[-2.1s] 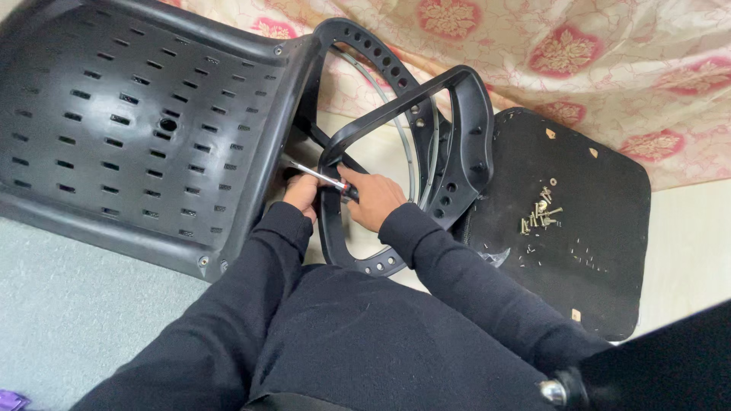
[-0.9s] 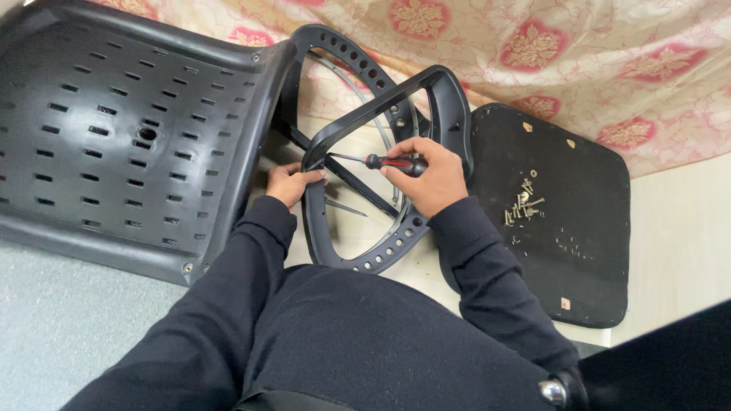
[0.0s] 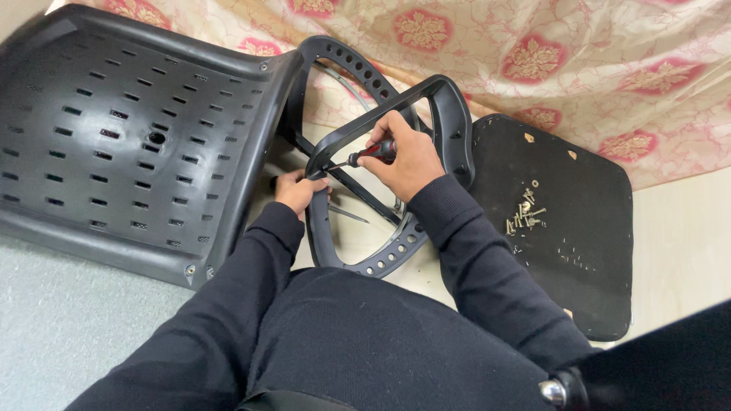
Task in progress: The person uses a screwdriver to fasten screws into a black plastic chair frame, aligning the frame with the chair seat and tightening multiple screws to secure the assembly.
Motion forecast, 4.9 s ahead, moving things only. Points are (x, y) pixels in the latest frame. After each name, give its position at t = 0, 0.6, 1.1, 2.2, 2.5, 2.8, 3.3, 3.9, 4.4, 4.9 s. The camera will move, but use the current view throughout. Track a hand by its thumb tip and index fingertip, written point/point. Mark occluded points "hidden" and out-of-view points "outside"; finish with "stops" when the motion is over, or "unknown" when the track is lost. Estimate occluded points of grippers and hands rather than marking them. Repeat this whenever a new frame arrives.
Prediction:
red and black screwdriver: (363, 156) (362, 158) (369, 156) (372, 160) (370, 160) (372, 160) (395, 149) (501, 157) (436, 221) (403, 230)
black plastic chair side frame: (391, 174) (390, 175) (390, 174) (394, 175) (392, 175) (393, 174) (388, 171) (381, 173) (373, 160) (372, 158)
left hand: (324, 182)/(323, 177) (324, 181)/(323, 179) (325, 173)/(323, 174) (325, 175)/(327, 178) (325, 176)/(325, 179) (328, 180)/(328, 178) (324, 196)/(319, 194) (307, 169)/(300, 185) (302, 158)/(306, 179) (305, 158)/(306, 177)
right hand: (361, 162)/(380, 138) (358, 162)/(376, 137) (368, 162)/(383, 140) (367, 168)/(375, 141) (365, 170)/(374, 145) (367, 167)/(375, 142) (394, 155)/(408, 134) (470, 174)/(479, 167) (437, 194)/(429, 219) (407, 200)/(395, 200)

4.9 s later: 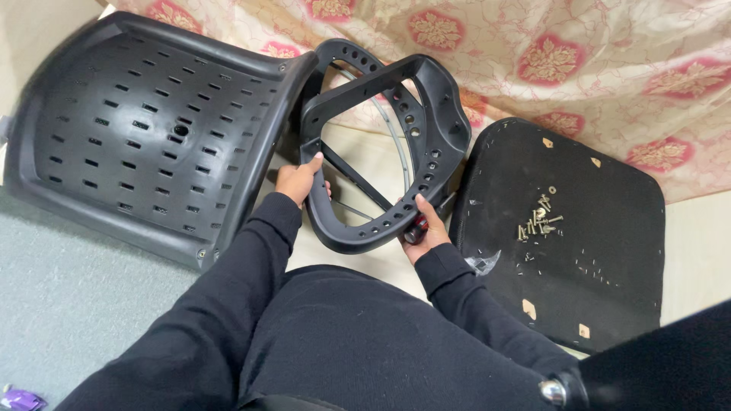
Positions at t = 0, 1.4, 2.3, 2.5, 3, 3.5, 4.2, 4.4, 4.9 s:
red and black screwdriver: (417, 229) (427, 237) (428, 238) (429, 238) (430, 245) (428, 257) (434, 256) (454, 230) (392, 179)
black plastic chair side frame: (385, 155) (390, 163) (392, 164) (392, 165) (392, 170) (392, 180) stops
left hand: (319, 154)/(321, 173) (342, 214)/(339, 218) (342, 213)/(338, 216) (342, 213)/(339, 216) (334, 196)/(332, 195) (330, 189)/(331, 189) (330, 192)/(327, 191) (330, 192)/(327, 188) (335, 195)/(333, 193)
right hand: (421, 197)/(409, 199) (424, 210)/(416, 200) (430, 206)/(419, 203) (430, 209)/(417, 202) (427, 220)/(416, 208) (422, 235)/(421, 233) (432, 216)/(417, 227) (431, 216)/(440, 237) (395, 198)/(401, 181)

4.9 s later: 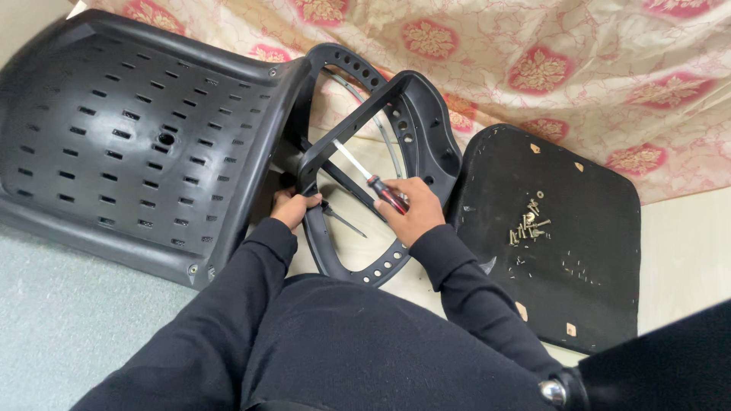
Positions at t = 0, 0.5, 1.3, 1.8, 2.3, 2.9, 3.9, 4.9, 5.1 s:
red and black screwdriver: (377, 185) (361, 180) (344, 171) (319, 159) (332, 159) (327, 173) (339, 171) (329, 182) (324, 183)
left hand: (317, 197)/(315, 194) (321, 199)/(316, 196) (326, 202)/(303, 200) (327, 203)/(310, 197) (329, 204)/(314, 200) (329, 204)/(324, 201) (327, 205)/(322, 200) (320, 201)/(289, 195) (314, 199)/(294, 192)
right hand: (380, 204)/(386, 187) (359, 187)/(365, 172) (349, 174)/(351, 153) (312, 172)/(321, 154) (331, 161)/(334, 135) (316, 167)/(345, 161) (351, 175)/(343, 150) (341, 187)/(332, 172) (335, 190)/(339, 177)

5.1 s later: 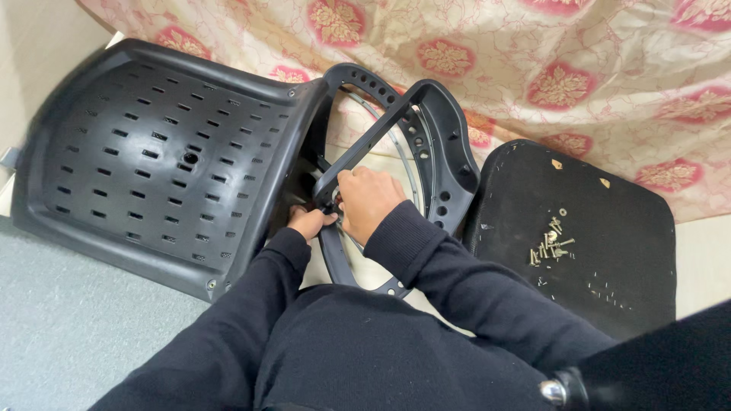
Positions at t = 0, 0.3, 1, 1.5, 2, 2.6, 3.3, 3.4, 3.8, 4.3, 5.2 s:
left hand: (331, 215)/(312, 208) (329, 214)/(318, 208) (325, 219)/(321, 208) (323, 215)/(322, 200) (325, 212)/(322, 204) (325, 202)/(322, 202) (322, 212)/(322, 204) (321, 213)/(322, 205) (318, 209)/(314, 205) (326, 211)/(318, 208) (317, 214)/(313, 208)
right hand: (347, 206)/(351, 194) (331, 202)/(353, 199) (335, 196)/(350, 193) (335, 216)/(336, 193) (319, 191)/(340, 194) (318, 214)/(336, 205) (331, 215)/(337, 200) (333, 220)/(336, 202) (327, 204)/(336, 192) (347, 204)/(348, 191) (324, 219)/(336, 203)

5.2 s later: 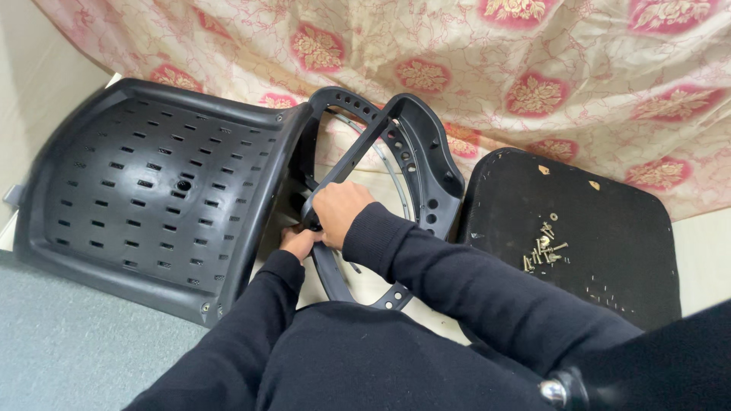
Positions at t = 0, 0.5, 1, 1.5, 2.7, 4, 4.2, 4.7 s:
red and black screwdriver: hidden hidden (355, 221) (456, 217) (538, 280) (544, 240) (498, 206) (371, 205)
black plastic chair side frame: (384, 201) (385, 203) (388, 203) (384, 205) (378, 209) stops
left hand: (321, 233)/(317, 227) (322, 235)/(318, 232) (336, 255)/(332, 252) (339, 260)/(332, 259) (326, 266)/(320, 261) (314, 259)/(311, 250) (314, 260)/(308, 252) (313, 265)/(308, 255)
right hand: (322, 234)/(333, 218) (323, 223)/(335, 208) (361, 224)/(376, 220) (460, 227)/(449, 227) (522, 292)/(526, 300) (514, 249)/(519, 252) (468, 224)/(473, 225) (361, 232)/(365, 227)

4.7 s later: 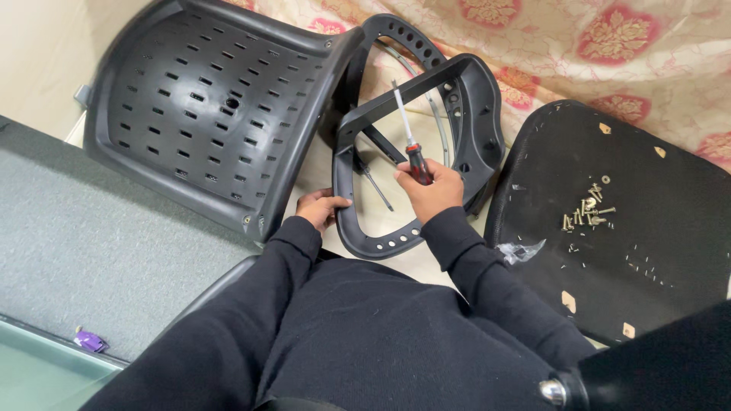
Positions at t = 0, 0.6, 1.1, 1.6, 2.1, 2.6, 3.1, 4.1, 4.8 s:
red and black screwdriver: (412, 146) (366, 177) (364, 182) (369, 186) (369, 189) (370, 190) (366, 191) (368, 191) (372, 189)
left hand: (346, 202)/(342, 192) (342, 200)/(341, 202) (341, 203)/(339, 203) (342, 211)/(342, 211) stops
right hand: (398, 173)/(403, 169) (357, 203)/(361, 199) (350, 208)/(353, 206) (353, 213)/(354, 209) (353, 214)/(353, 211) (353, 215)/(353, 212) stops

